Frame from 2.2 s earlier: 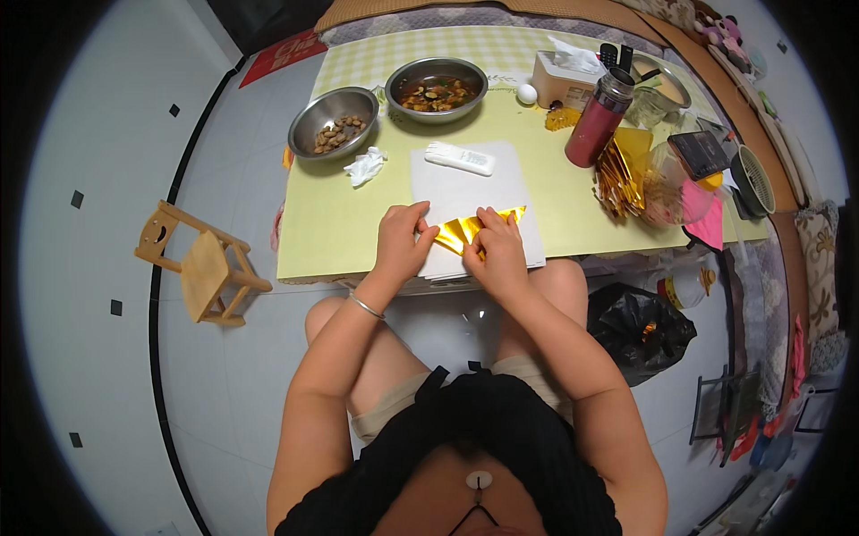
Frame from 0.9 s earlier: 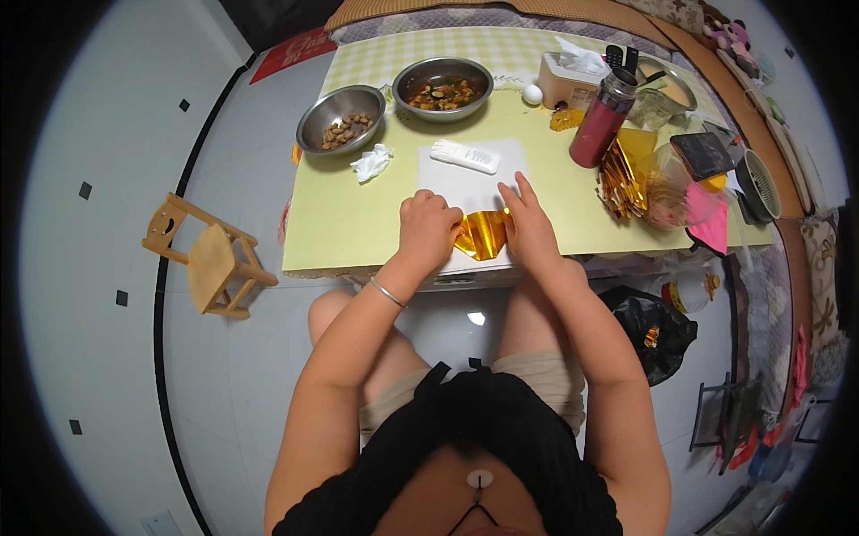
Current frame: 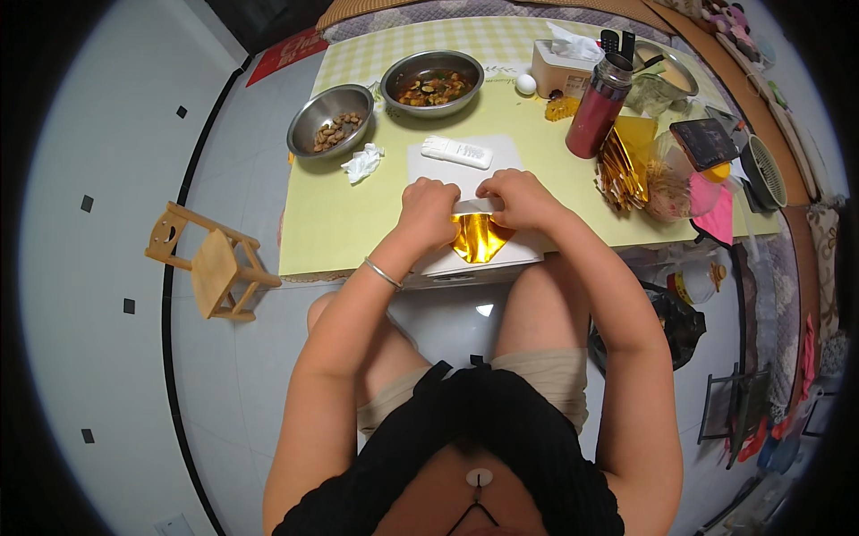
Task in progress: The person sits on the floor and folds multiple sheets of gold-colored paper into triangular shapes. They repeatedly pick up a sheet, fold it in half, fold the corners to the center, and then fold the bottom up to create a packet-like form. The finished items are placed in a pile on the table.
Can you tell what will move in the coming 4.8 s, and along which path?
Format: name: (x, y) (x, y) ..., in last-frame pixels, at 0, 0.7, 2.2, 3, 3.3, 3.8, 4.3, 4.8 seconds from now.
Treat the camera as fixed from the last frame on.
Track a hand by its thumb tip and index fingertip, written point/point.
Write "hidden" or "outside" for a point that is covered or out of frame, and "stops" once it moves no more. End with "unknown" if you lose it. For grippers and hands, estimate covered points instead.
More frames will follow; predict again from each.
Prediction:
gold foil paper sheet: (478, 234) (474, 238) (468, 250) (470, 187) (464, 191) (459, 196) (455, 208) (488, 204)
left hand: (449, 223)/(453, 200) (467, 281)/(475, 235) (437, 259)/(439, 238) (416, 206)/(411, 205) (409, 205)/(413, 210) (407, 210)/(406, 199) (406, 230)/(401, 230) (441, 224)/(433, 223)
right hand: (497, 213)/(484, 196) (492, 249)/(488, 208) (513, 253)/(501, 231) (525, 197)/(528, 194) (517, 203)/(515, 198) (510, 211)/(505, 203) (509, 218)/(504, 223) (547, 209)/(541, 206)

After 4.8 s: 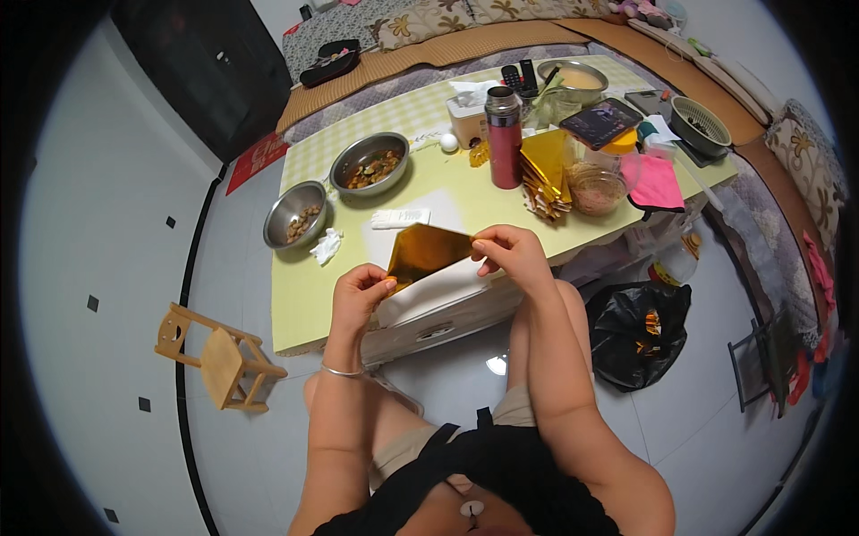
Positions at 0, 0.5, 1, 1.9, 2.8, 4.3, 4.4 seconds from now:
gold foil paper sheet: (425, 251) (520, 160) (541, 158) (556, 164) (545, 160) stops
gold foil paper sheet: (425, 280) (425, 280) (425, 280) (425, 280) (425, 280) (409, 258) (409, 259)
left hand: (394, 278)/(388, 279) (508, 189)/(501, 193) (535, 177)/(535, 186) (552, 178)/(552, 162) (496, 197)/(494, 181) (399, 330)/(397, 301) (397, 329)/(396, 302)
right hand: (478, 240)/(474, 240) (579, 217)/(564, 216) (588, 217)/(572, 215) (588, 220)/(572, 216) (580, 213)/(582, 198) (478, 295)/(467, 276) (477, 292)/(468, 276)

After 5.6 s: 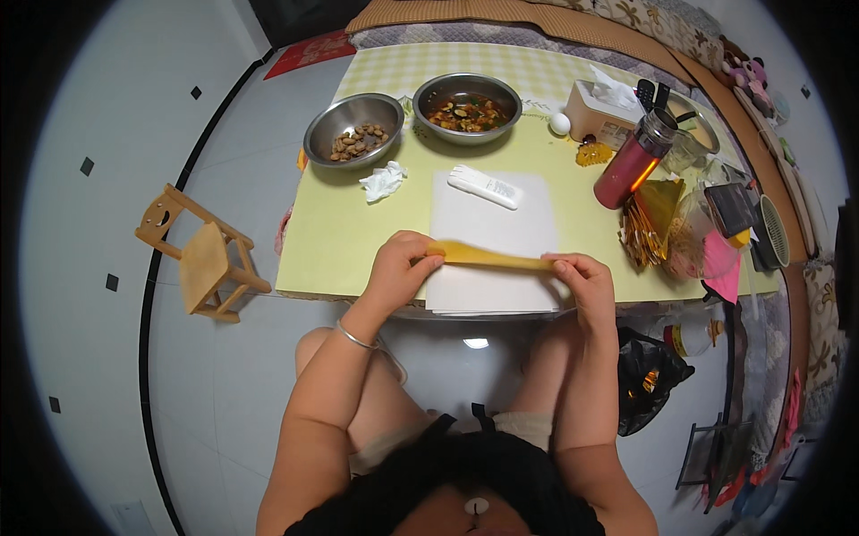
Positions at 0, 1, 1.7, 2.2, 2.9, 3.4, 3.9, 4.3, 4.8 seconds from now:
gold foil paper sheet: (491, 255) (476, 227) (484, 216) (494, 218) (497, 221) (503, 229) (505, 237) (498, 234) (494, 230)
left hand: (440, 263)/(438, 253) (445, 233)/(445, 215) (448, 235)/(445, 229) (439, 232)/(437, 230) (440, 229)/(438, 224) (480, 291)/(488, 239) (459, 299)/(459, 244) (436, 217)/(427, 200) (434, 225)/(433, 210)
right hand: (553, 267)/(547, 261) (505, 201)/(507, 186) (540, 196)/(558, 178) (530, 221)/(554, 187) (526, 215)/(552, 189) (530, 215)/(548, 196) (509, 272)/(531, 224) (524, 245)/(535, 215) (530, 212)/(539, 199)

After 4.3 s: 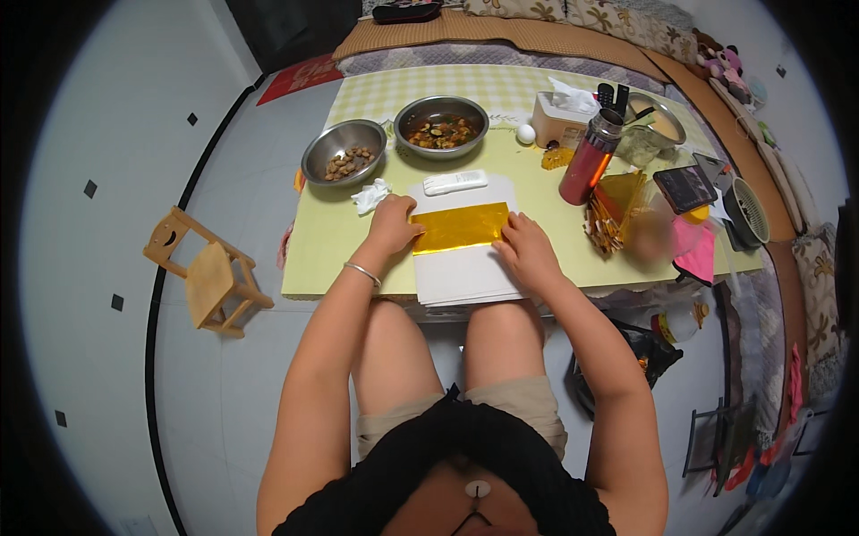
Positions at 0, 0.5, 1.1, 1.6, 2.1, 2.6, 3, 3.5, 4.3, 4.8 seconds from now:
gold foil paper sheet: (460, 228) (462, 232) (464, 238) (467, 242) (468, 243) (465, 241) (467, 244) (473, 239) (470, 248) (460, 247)
left hand: (421, 226)/(413, 211) (420, 232)/(418, 220) (417, 228)/(418, 234) (419, 246)/(410, 248) (420, 250)/(413, 252) (439, 256)/(466, 240) (415, 275)/(430, 250) (471, 241)/(467, 241) (432, 246)/(450, 245) (468, 319)/(468, 271)
right hand: (498, 244)/(507, 217) (503, 215)/(513, 204) (511, 217)/(514, 225) (512, 230)/(518, 239) (512, 232)/(518, 240) (483, 256)/(482, 227) (505, 255)/(505, 230) (502, 239)/(502, 238) (511, 258)/(550, 194) (501, 296)/(490, 279)

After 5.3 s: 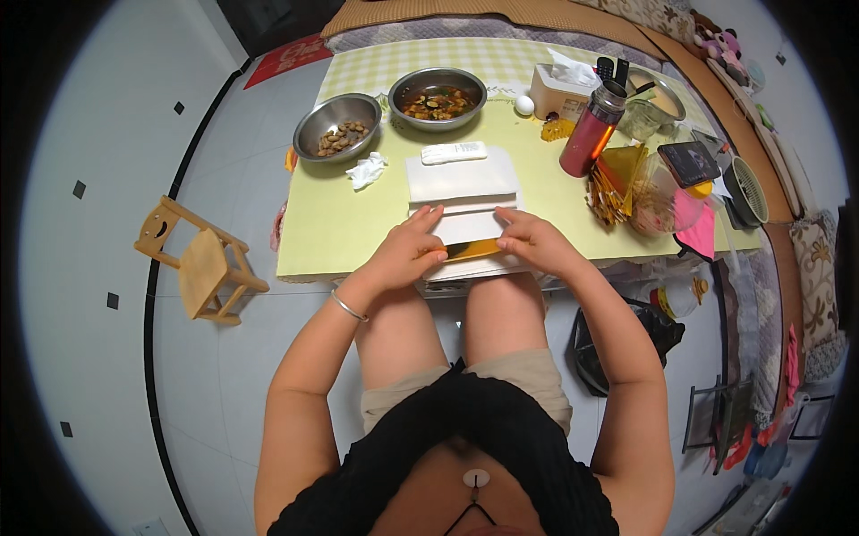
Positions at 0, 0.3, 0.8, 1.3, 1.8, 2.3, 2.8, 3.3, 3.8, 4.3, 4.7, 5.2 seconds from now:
gold foil paper sheet: (467, 232) (468, 224) (463, 218) (464, 216) (465, 215) (462, 216) (452, 215) (444, 214) (446, 218) (447, 230) (464, 226) (462, 228)
left hand: (440, 254)/(439, 252) (434, 224)/(428, 226) (479, 261)/(470, 218) (486, 272)/(475, 220) (472, 284)/(463, 223) (432, 241)/(429, 225) (466, 240)/(460, 233) (459, 229)/(450, 236) (451, 237)/(444, 237) (415, 248)/(421, 241) (437, 240)/(436, 227) (431, 235)/(426, 222)
right hand: (500, 244)/(501, 243) (497, 209)/(505, 212) (493, 203)/(504, 205) (498, 201)/(509, 195) (477, 256)/(486, 211) (497, 232)/(497, 211) (491, 231)/(492, 229) (479, 217)/(490, 211) (461, 270)/(459, 221) (482, 268)/(465, 241) (467, 249)/(477, 247) (471, 245)/(473, 235)

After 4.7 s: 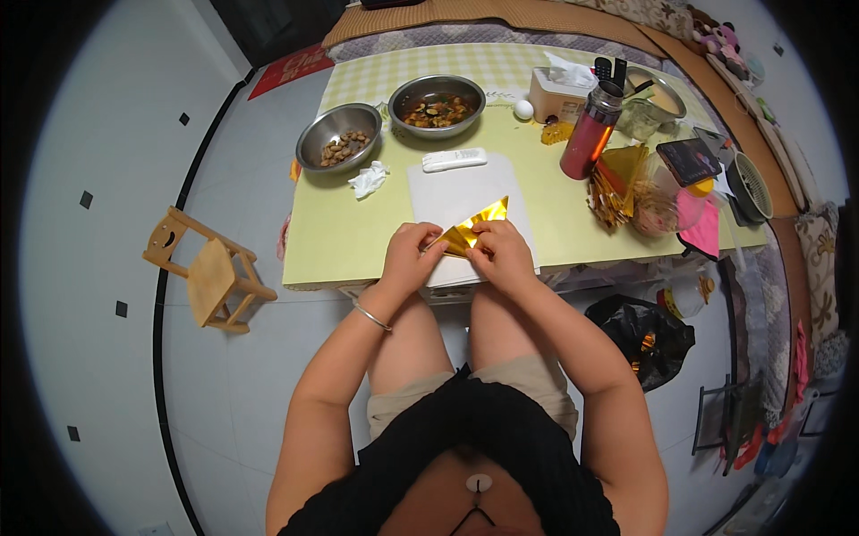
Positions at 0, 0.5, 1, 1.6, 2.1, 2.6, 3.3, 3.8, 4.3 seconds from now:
gold foil paper sheet: (466, 232) (464, 234) (464, 234) (477, 236) (471, 237) (470, 256) (459, 221) (457, 216) (468, 231)
left hand: (439, 246)/(438, 234) (434, 242)/(429, 229) (443, 261)/(448, 251) (453, 237)/(450, 221) (488, 299)/(477, 244) (445, 274)/(445, 245) (416, 236)/(416, 233) (407, 231)/(407, 231) (420, 244)/(421, 239)
right hand: (469, 254)/(479, 252) (473, 251)/(474, 240) (472, 251)/(457, 228) (484, 214)/(456, 190) (485, 248)/(477, 206) (507, 257)/(490, 228) (501, 225)/(504, 219) (504, 221)/(502, 215) (513, 234)/(511, 236)

